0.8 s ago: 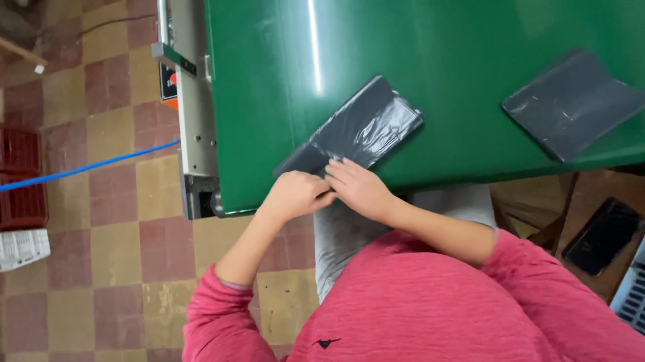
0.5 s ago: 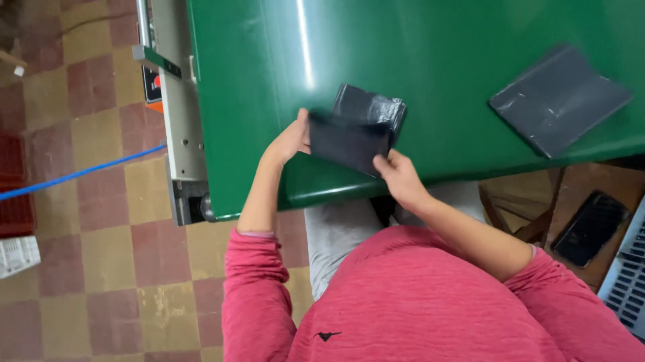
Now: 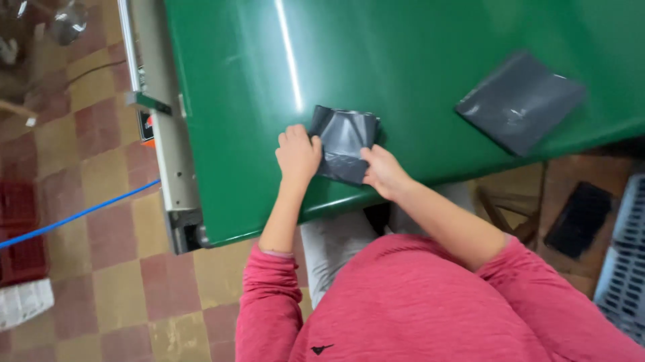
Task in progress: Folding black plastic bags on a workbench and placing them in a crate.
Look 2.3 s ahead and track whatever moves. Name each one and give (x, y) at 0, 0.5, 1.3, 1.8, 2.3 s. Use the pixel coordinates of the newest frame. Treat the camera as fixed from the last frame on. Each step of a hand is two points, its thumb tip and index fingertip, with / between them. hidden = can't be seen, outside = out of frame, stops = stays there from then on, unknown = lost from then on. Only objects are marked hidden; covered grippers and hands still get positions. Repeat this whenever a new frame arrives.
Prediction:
black plastic bag: (343, 144) (536, 69) outside outside outside
folded black plastic bag: (520, 102) (548, 66) outside hidden hidden
left hand: (316, 139)/(302, 137) (503, 56)/(489, 50) outside (641, 121)/outside (512, 165)/(520, 147)
right hand: (365, 151)/(358, 151) (562, 82)/(617, 58) outside outside outside

